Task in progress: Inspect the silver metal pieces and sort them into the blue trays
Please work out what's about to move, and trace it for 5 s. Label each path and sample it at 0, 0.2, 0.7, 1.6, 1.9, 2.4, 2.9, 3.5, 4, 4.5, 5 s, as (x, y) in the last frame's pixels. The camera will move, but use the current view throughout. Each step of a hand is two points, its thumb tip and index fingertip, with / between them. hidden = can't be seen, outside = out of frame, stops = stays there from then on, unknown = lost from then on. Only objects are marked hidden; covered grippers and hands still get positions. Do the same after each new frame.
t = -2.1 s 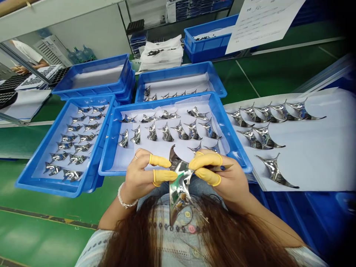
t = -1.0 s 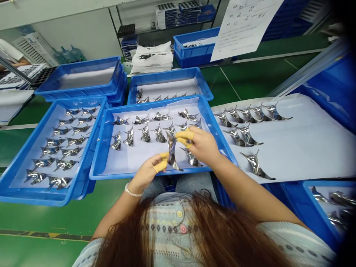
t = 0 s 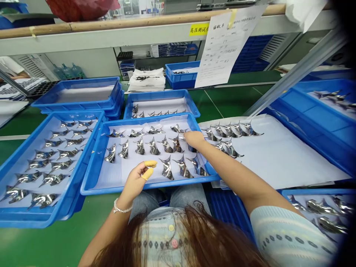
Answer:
silver curved metal piece: (191, 145) (191, 139) (167, 163) (174, 174) (164, 172) (164, 169) (168, 156) (166, 160) (165, 164) (162, 169) (145, 168)
left hand: (153, 170)/(155, 164) (152, 170)/(154, 164) (170, 180)/(168, 181) (166, 187)/(165, 185) (158, 182)/(157, 188) (159, 173)/(159, 181) (152, 173)/(157, 179) (156, 180)/(163, 175) (159, 184)/(161, 178) (156, 177)/(159, 183) (147, 177)/(151, 180)
right hand: (183, 142)/(185, 139) (189, 135)/(188, 134) (179, 158)/(174, 153) (181, 176)/(178, 176) (177, 172)/(172, 178) (175, 180)/(174, 188) (178, 165)/(178, 175) (176, 164)/(175, 172) (176, 176)/(176, 186) (176, 167)/(175, 156) (147, 155)/(146, 153)

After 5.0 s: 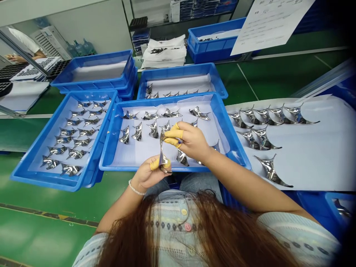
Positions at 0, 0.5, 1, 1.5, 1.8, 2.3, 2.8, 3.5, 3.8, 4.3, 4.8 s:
silver curved metal piece: (195, 129) (195, 129) (195, 129) (192, 128) (194, 120) (181, 143) (192, 151) (177, 145) (177, 147) (180, 146) (185, 146)
left hand: (162, 161)/(165, 164) (144, 147)/(142, 141) (146, 147)/(144, 143) (147, 148)/(146, 144) (149, 148)/(150, 145) (178, 165)/(176, 165) (177, 166)/(174, 163) (168, 155)/(168, 163) (169, 151)/(170, 165) (171, 152)/(171, 165) (163, 154)/(167, 167)
right hand: (163, 137)/(160, 136) (169, 144)/(169, 146) (193, 126)/(192, 126) (192, 126)/(191, 125) (197, 120)/(194, 118) (196, 144)/(187, 140) (208, 153)/(201, 151) (191, 152)/(182, 157) (189, 158)/(182, 165) (190, 159)/(186, 165) (196, 151)/(194, 159)

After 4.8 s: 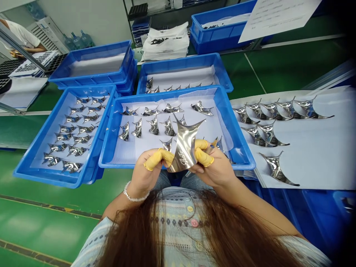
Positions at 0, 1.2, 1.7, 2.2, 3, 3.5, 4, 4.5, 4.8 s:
silver curved metal piece: (184, 147) (177, 149) (168, 157) (168, 160) (149, 152) (150, 149) (151, 150) (152, 144) (152, 144)
silver curved metal piece: (183, 126) (183, 126) (183, 126) (183, 126) (183, 126) (183, 126) (183, 133) (183, 149) (186, 149)
left hand: (162, 153)/(166, 166) (160, 157)/(167, 150) (168, 157)/(167, 165) (172, 161)/(168, 176) (130, 143)/(133, 138) (145, 154)/(148, 155) (148, 153)/(150, 153) (177, 158)/(174, 161) (176, 161)/(172, 166)
right hand: (197, 151)/(194, 159) (186, 155)/(183, 161) (196, 154)/(188, 148) (187, 143)/(184, 134) (156, 139)/(154, 140) (172, 119)/(171, 118) unknown

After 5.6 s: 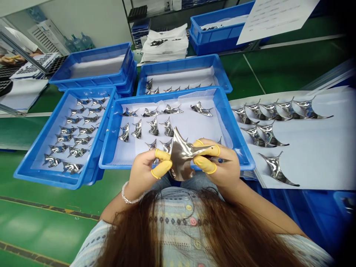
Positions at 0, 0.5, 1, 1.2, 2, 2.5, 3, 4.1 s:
silver curved metal piece: (181, 156) (177, 153) (183, 148) (181, 148) (175, 152) (173, 150) (173, 152) (143, 187)
left hand: (173, 161)/(169, 166) (169, 152)/(165, 160) (165, 162)/(168, 165) (167, 162)/(168, 162) (166, 157)/(166, 164) (178, 160)/(171, 169) (180, 166)/(171, 174) (161, 166)/(159, 162)
right hand: (192, 159)/(187, 161) (190, 167)/(183, 168) (195, 149)/(197, 161) (192, 149)/(193, 160) (189, 157)/(184, 158) (185, 141)/(196, 128) (188, 136)/(198, 123) (165, 158)/(166, 153)

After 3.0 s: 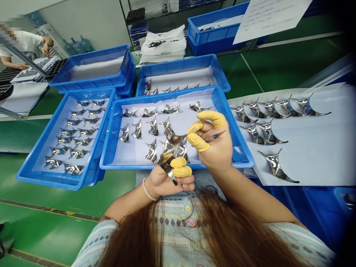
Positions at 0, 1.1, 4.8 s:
silver curved metal piece: (172, 149) (164, 174) (174, 147)
left hand: (179, 164)/(171, 173) (162, 166)/(159, 162) (22, 146)/(17, 144)
right hand: (187, 134)/(197, 122) (166, 157)/(166, 153) (176, 160)/(174, 164)

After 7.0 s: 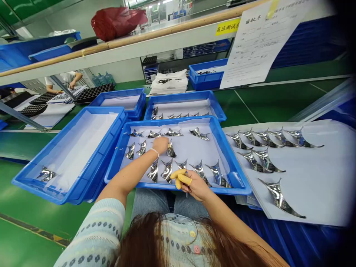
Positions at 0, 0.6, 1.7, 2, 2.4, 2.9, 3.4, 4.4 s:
silver curved metal piece: (170, 148) (173, 170) (181, 170) (172, 168) (172, 167) (184, 159) (179, 169) (140, 164)
left hand: (172, 145)/(169, 142) (171, 165)/(172, 164) (171, 185)/(168, 185) (166, 169)/(164, 175) (167, 164)/(163, 174) (165, 170)/(165, 183) (166, 175)/(172, 176) (136, 173)/(137, 174)
right hand: (176, 176)/(176, 181) (178, 175)/(175, 178) (180, 177)/(178, 178) (184, 173)/(178, 179) (183, 175)/(180, 183) (190, 167)/(192, 180) (187, 177)/(188, 187) (174, 171)/(170, 170)

